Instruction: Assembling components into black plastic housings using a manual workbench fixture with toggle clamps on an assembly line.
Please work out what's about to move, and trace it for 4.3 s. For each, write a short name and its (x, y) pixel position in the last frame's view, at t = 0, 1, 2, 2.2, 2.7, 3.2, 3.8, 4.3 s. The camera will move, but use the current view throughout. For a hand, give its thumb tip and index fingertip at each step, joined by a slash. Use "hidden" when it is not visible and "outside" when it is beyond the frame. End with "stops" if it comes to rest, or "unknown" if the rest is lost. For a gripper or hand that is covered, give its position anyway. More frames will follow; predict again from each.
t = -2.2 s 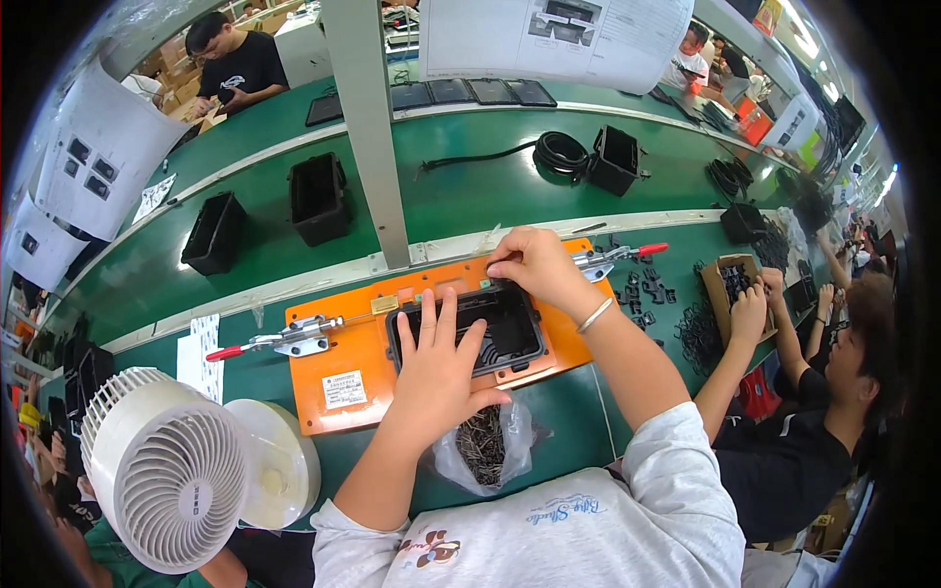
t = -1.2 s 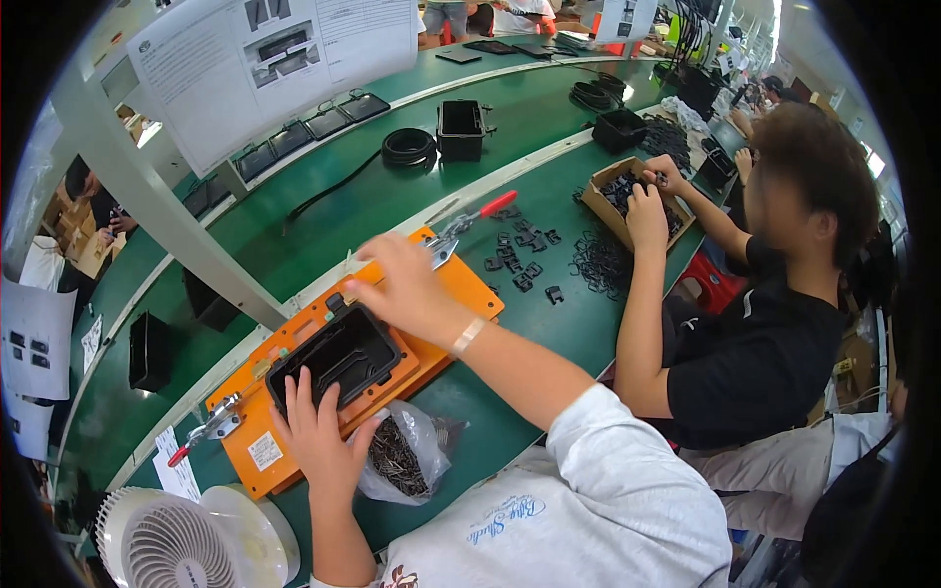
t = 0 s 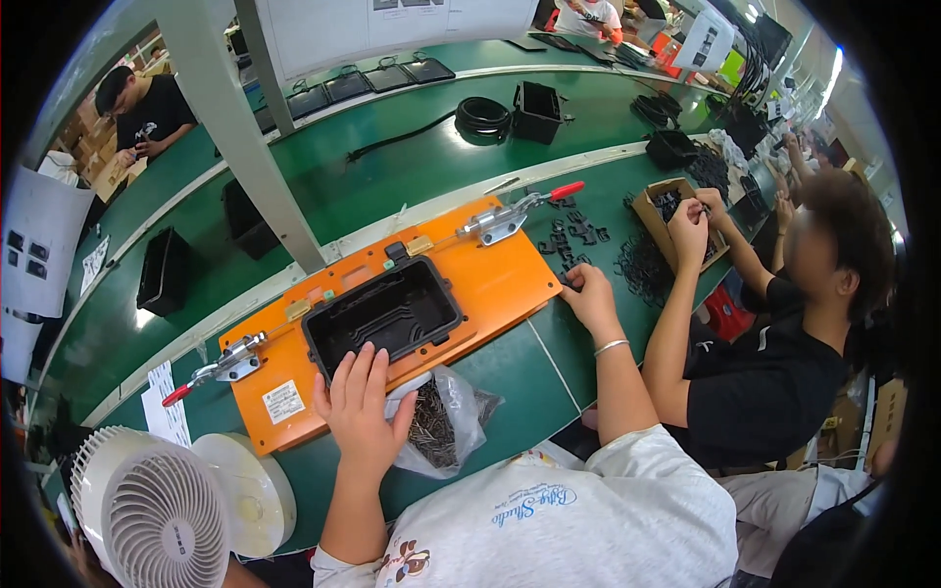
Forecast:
small black plastic latch clip: (568, 281) (409, 402) (322, 291) (324, 288) (315, 295) stops
left hand: (406, 394)/(379, 355) (417, 412)/(404, 404) (416, 391)/(383, 363) (412, 387)/(379, 360) (433, 431)/(429, 426) (425, 432)/(426, 422) (288, 326)/(283, 320) (303, 321)/(296, 306)
right hand: (560, 287)/(573, 280) (414, 408)/(399, 387) (326, 296)/(327, 278) (326, 294)/(328, 273) (443, 411)/(444, 406) (452, 409)/(447, 404) (437, 256)/(426, 244) (463, 231)/(461, 206)

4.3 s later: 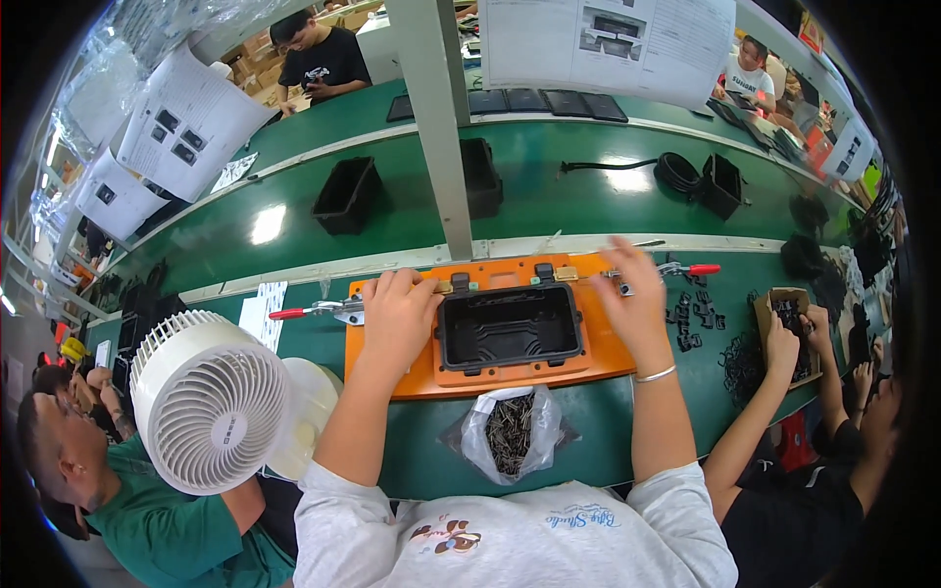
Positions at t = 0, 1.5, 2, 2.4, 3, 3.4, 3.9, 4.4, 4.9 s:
red-handled toggle clamp: (321, 309) (321, 309) (322, 310) (313, 302) (333, 289) (329, 292) (320, 298) (377, 288) (310, 292)
left hand: (437, 298)/(436, 283) (365, 296)/(339, 281) (281, 290)/(277, 299) (262, 259)/(267, 269) (361, 251)/(355, 269) (356, 248)/(350, 265) (322, 245)/(324, 263) (401, 272)/(392, 282) (333, 247)/(330, 262)
right hand: (605, 273)/(610, 251) (716, 202)/(740, 197) (460, 302)/(463, 264) (461, 305)/(463, 264) (461, 302)/(463, 263) (460, 284)/(460, 257) (460, 282)/(463, 270) (458, 284)/(462, 271) (467, 278)/(473, 273)

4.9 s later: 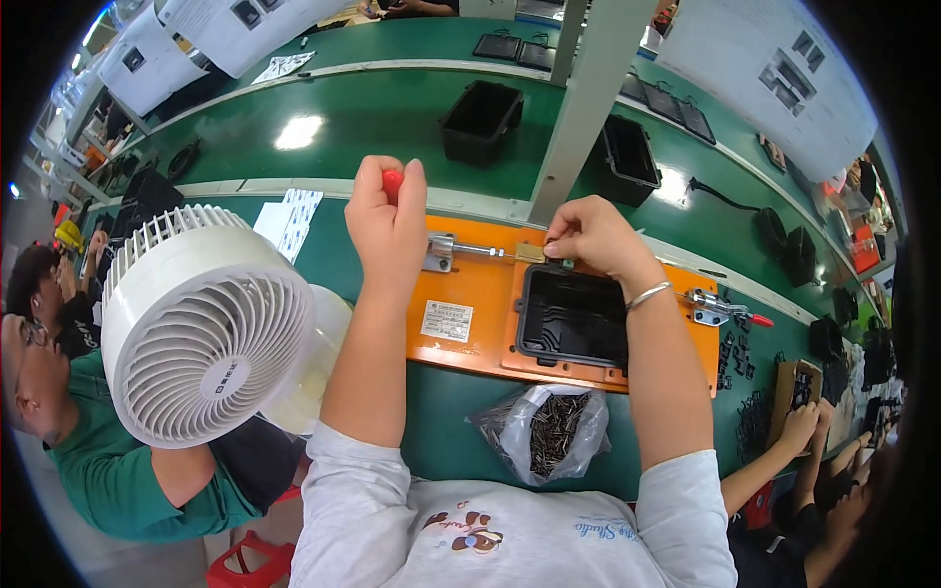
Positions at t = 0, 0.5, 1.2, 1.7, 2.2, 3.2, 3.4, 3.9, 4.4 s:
red-handled toggle clamp: (416, 218) (430, 219) (444, 214) (449, 217) (464, 236) (452, 217) (435, 217) stops
left hand: (418, 166)/(407, 183) (441, 174)/(427, 190) (455, 186)/(444, 198) (461, 191)/(450, 203) (491, 221)/(481, 230) (465, 192)/(452, 200) (442, 176)/(431, 187) (427, 170)/(413, 181) (418, 172)/(407, 182)
right hand: (550, 249)/(557, 245) (547, 250)/(558, 245) (551, 279)/(558, 234) (549, 280)/(556, 240) (549, 277)/(557, 239) (552, 271)/(555, 234) (559, 254)/(564, 243) (553, 249)/(559, 236) (549, 255)/(558, 244)

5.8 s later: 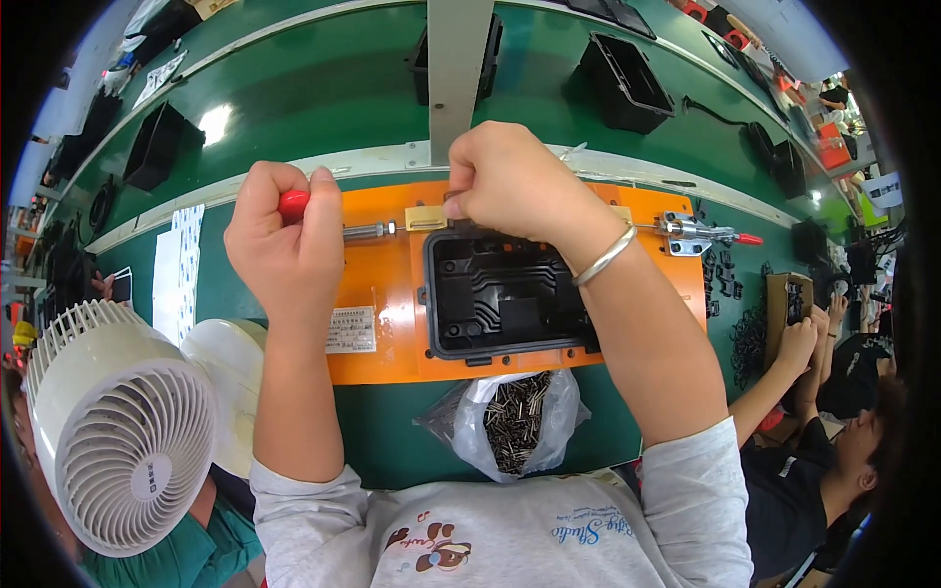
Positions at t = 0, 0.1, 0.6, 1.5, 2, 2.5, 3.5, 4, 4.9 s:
red-handled toggle clamp: (309, 215) (313, 211) (334, 215) (267, 222) (292, 218) (328, 212) (280, 212) (279, 211) (319, 216)
left hand: (320, 174)/(306, 201) (326, 174)/(312, 201) (351, 183)/(332, 205) (267, 161)/(251, 187) (315, 169)/(295, 195) (355, 183)/(332, 206) (304, 164)/(283, 187) (307, 165)/(286, 188) (336, 183)/(321, 206)
right hand: (456, 204)/(470, 194) (458, 204)/(471, 193) (467, 204)/(486, 193) (465, 204)/(486, 199) (462, 210)/(484, 197) (460, 211)/(483, 196) (466, 205)/(489, 200) (466, 203)/(491, 201) (463, 211)/(477, 196)

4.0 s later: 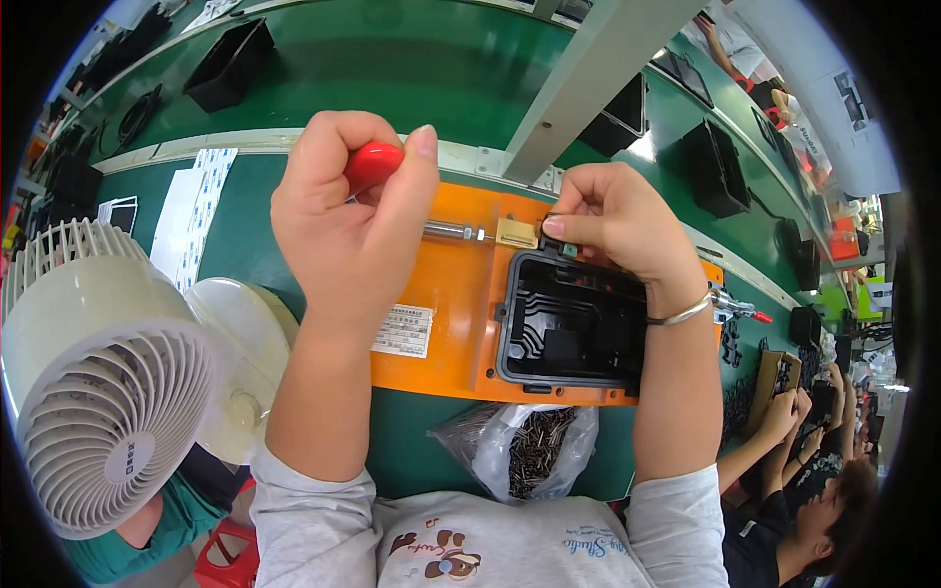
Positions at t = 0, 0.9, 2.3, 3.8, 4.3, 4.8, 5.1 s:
black plastic housing: (573, 322) (573, 322) (573, 322) (668, 419) (752, 199) stops
black plastic housing: (619, 116) (619, 116) (619, 116) (619, 116) (619, 116) (703, 139) (790, 195)
red-handled toggle clamp: (382, 179) (392, 200) (386, 204) (314, 217) stops
left hand: (424, 139)/(392, 156) (435, 168)/(414, 188) (442, 164)/(417, 179) (596, 461)/(550, 487) (587, 436)/(562, 407) (570, 401)/(552, 369) (591, 396)/(587, 270)
right hand: (545, 227)/(568, 231) (534, 233)/(551, 222) (539, 231)/(560, 230) (708, 350)/(720, 330) (754, 218)/(745, 223) (658, 178)/(667, 159) (716, 175)/(734, 178)

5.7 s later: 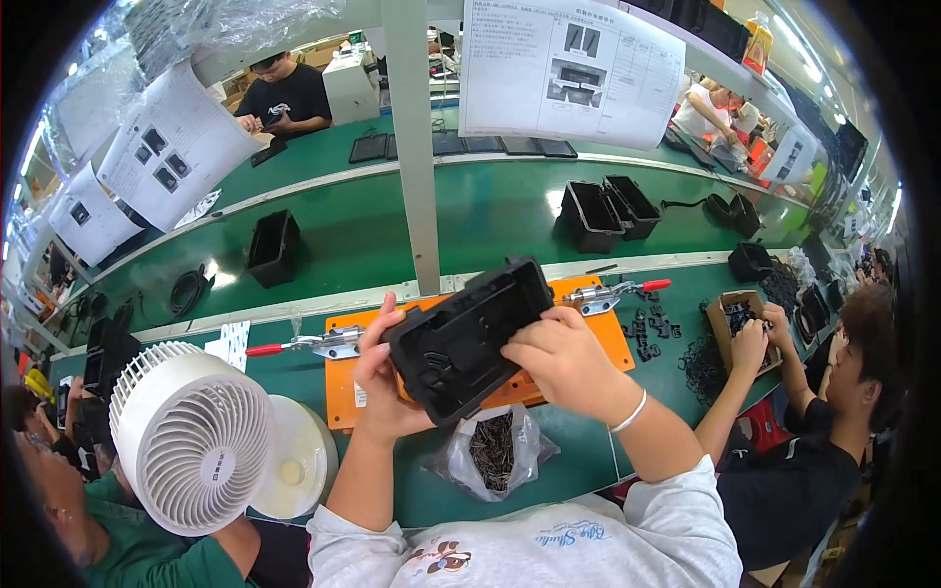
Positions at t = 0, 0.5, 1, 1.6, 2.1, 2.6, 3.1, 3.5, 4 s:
small black plastic latch clip: hidden hidden hidden hidden (462, 378) (441, 393) (480, 431) (467, 418) (429, 395)
small black plastic latch clip: hidden hidden hidden hidden (528, 375) (526, 383) (508, 413) (502, 405) (521, 303)
left hand: (470, 403)/(381, 328) (449, 409)/(396, 326) (454, 416)/(412, 333) (427, 385)/(401, 348) (466, 385)/(459, 376) (452, 403)/(445, 376) (482, 439)/(488, 425) (475, 430)/(479, 418) (441, 405)/(440, 388)
right hand: (523, 371)/(508, 350) (528, 379)/(511, 366) (631, 345)/(655, 332) (648, 342)/(650, 344) (532, 384)/(525, 356) (529, 390)/(533, 376) (501, 424)/(509, 405) (511, 406)/(504, 382) (523, 301)/(523, 294)

